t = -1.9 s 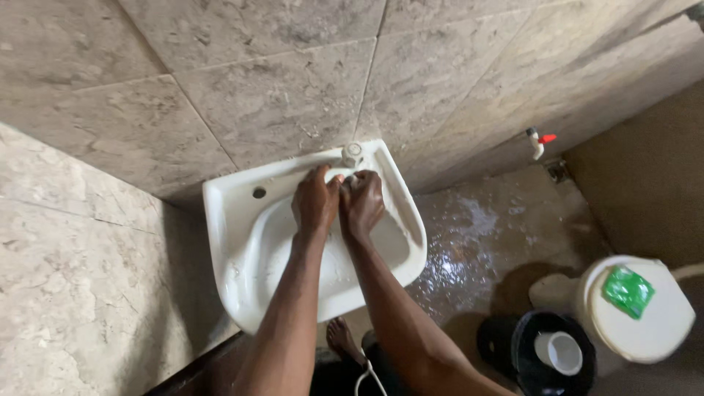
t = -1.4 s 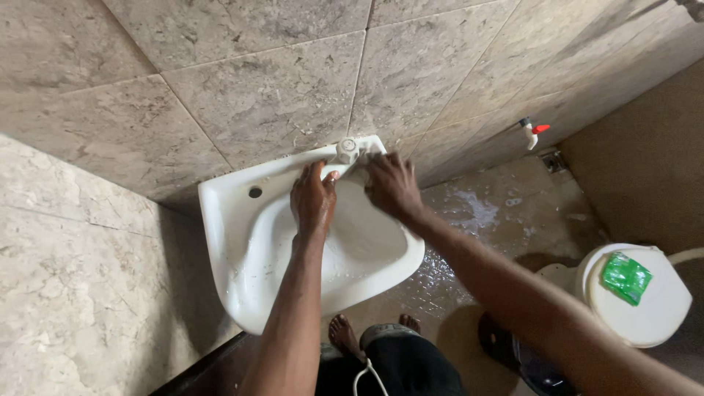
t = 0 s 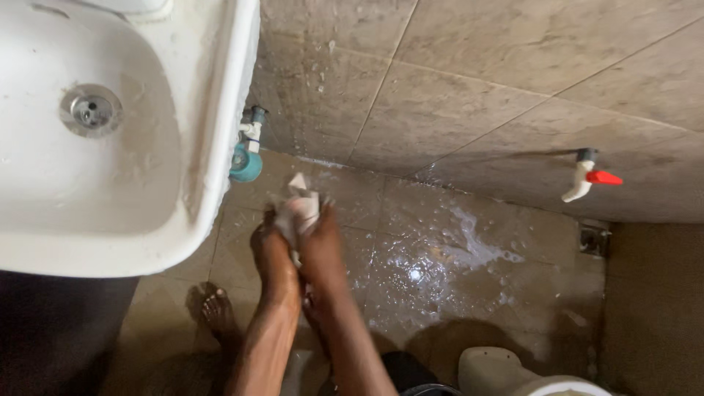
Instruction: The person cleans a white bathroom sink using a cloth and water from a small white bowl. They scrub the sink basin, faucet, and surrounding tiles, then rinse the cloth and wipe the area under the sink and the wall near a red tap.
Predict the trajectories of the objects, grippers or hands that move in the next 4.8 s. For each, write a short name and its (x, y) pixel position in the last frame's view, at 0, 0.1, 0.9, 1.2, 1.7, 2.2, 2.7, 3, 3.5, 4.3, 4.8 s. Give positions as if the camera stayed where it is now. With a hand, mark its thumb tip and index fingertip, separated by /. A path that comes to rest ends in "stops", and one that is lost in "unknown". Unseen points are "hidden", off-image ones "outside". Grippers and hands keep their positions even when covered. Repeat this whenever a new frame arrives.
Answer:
white cleaning cloth: (297, 211) (300, 216) hidden hidden hidden (265, 148) (262, 149) (254, 151) (261, 155) (268, 154) (281, 164)
left hand: (278, 201)/(302, 201) (280, 198)/(302, 200) (215, 170)/(224, 168) (221, 174)/(227, 170) (203, 152)/(205, 139) (238, 220)/(245, 200) (237, 218)/(242, 209) (238, 219)/(241, 214) (235, 223)/(240, 215) (236, 219)/(241, 212) (240, 219)/(245, 211)
right hand: (310, 203)/(314, 194) (317, 189)/(311, 180) (246, 137)/(255, 123) (271, 149)/(272, 142) (251, 153)/(265, 143) (260, 141)/(277, 132) (254, 137)/(266, 126) (253, 147)/(269, 134) (256, 143)/(267, 125) (267, 152)/(274, 140) (264, 161)/(272, 154)

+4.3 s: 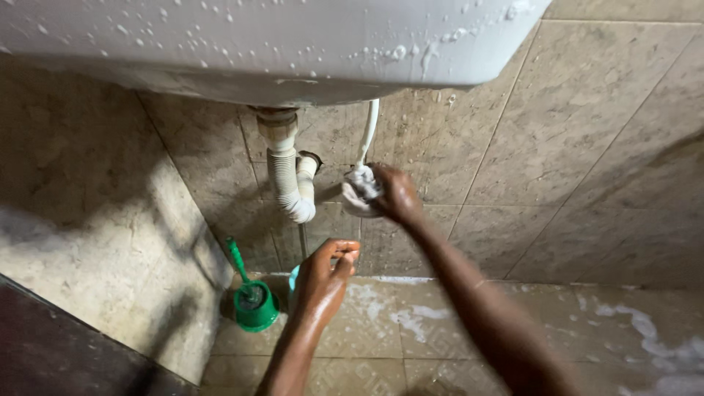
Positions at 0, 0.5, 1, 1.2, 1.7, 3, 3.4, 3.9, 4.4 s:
white cleaning cloth: (361, 192) (381, 194) (384, 231) (380, 262) (360, 236) (355, 214) (356, 212) (374, 255) (364, 239)
left hand: (349, 254)/(353, 246) (353, 256)/(357, 248) (363, 245)/(353, 241) (363, 250)/(357, 241) (344, 231)/(355, 246) (336, 238)/(336, 236) (343, 242)/(335, 234) (349, 233)/(356, 237) (339, 227)/(353, 234)
right hand: (360, 187)/(364, 173) (360, 195)/(367, 188) (384, 234)/(382, 233) (384, 264)/(391, 253) (363, 227)/(355, 225) (355, 216)/(361, 215) (358, 208)/(365, 197) (369, 256)/(368, 258) (389, 213)/(367, 215)

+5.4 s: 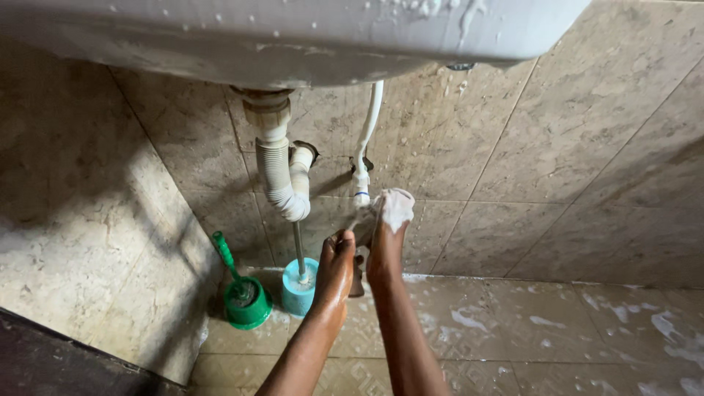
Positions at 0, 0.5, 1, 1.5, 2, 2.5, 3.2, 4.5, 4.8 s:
white cleaning cloth: (380, 215) (363, 241) (367, 168) (406, 203) (364, 280) (387, 165) (362, 168) (388, 213) (372, 169)
left hand: (348, 232)/(349, 232) (338, 247)/(342, 244) (334, 240)/(335, 238) (350, 247)/(352, 242) (336, 233)/(353, 244) (351, 234)/(351, 228) (367, 252)/(357, 239) (390, 256)/(384, 257) (365, 249)/(362, 234)
right hand: (386, 203)/(382, 203) (372, 218)/(372, 225) (356, 164)/(365, 146) (411, 193)/(403, 189) (367, 267)/(373, 233) (414, 140)/(416, 141) (347, 166)/(359, 146) (393, 196)/(389, 197) (352, 178)/(385, 150)

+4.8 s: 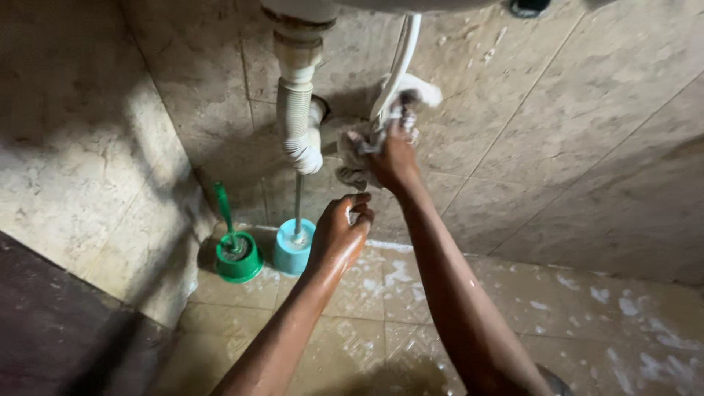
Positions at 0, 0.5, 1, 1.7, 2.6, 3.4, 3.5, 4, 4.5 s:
white cleaning cloth: (377, 132) (370, 139) (370, 151) (365, 150) (343, 129) (351, 138) (353, 131) (337, 198) (279, 152)
left hand: (367, 213)/(364, 198) (370, 199)/(360, 185) (367, 187)/(358, 171) (369, 202)/(373, 187) (361, 196)/(361, 175) (356, 180)/(335, 167) (359, 173)/(336, 160) (304, 184)/(313, 181) (214, 152)/(251, 139)
right hand: (356, 140)/(393, 112) (365, 143)/(382, 138) (390, 121)/(429, 103) (368, 146)/(385, 129) (361, 126)/(355, 89) (386, 115)/(368, 116) (391, 128)/(380, 121) (330, 182)/(323, 178) (314, 129)/(304, 128)

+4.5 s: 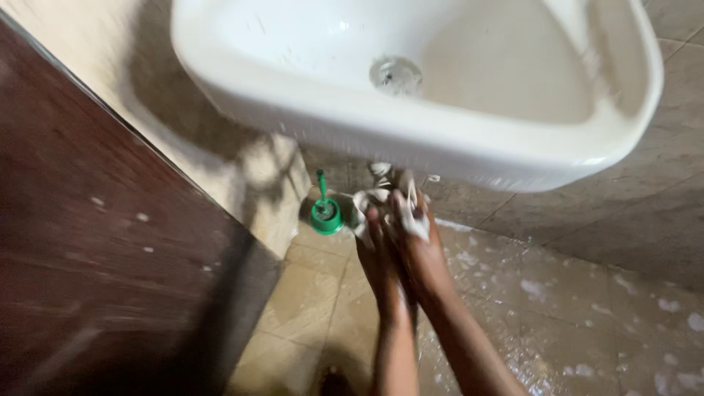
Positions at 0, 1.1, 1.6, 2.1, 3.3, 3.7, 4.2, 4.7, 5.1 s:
white cleaning cloth: (380, 209) hidden hidden hidden hidden hidden (190, 156) outside (182, 18)
left hand: (350, 213)/(363, 196) (216, 112)/(238, 109) (201, 42)/(232, 55) (209, 49)/(235, 66) (240, 15)/(273, 45) (255, 9)/(288, 44) (201, 86)/(226, 120) outside (280, 57)/(250, 60)
right hand: (404, 198)/(395, 188) (577, 76)/outside (569, 74)/outside (573, 61)/outside (565, 11)/outside (561, 29)/(584, 48) (563, 14)/(586, 30) (569, 23)/(589, 42) (583, 65)/(595, 76)

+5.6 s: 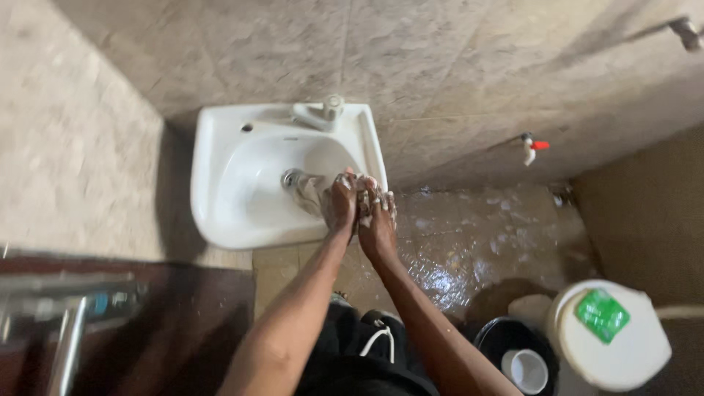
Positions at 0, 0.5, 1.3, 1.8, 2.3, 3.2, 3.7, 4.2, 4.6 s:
white cleaning cloth: (322, 194) (441, 213) (473, 268) (468, 267) (492, 282) (520, 205) (498, 190) (505, 203) (525, 204)
small white bowl: (526, 371) (526, 371) (526, 371) (504, 333) (519, 364) (579, 229) (577, 211) (563, 268) (553, 313)
left hand: (351, 173)/(348, 180) (459, 223)/(454, 205) (479, 269)/(470, 258) (472, 265)/(465, 255) (500, 280)/(483, 268) (523, 196)/(510, 197) (511, 182)/(497, 184) (511, 179)/(502, 184) (529, 196)/(523, 200)
right hand: (365, 208)/(369, 183) (464, 212)/(453, 209) (508, 350)/(504, 346) (498, 348)/(493, 348) (511, 384)/(515, 387) (553, 253)/(553, 256) (543, 236)/(543, 242) unknown

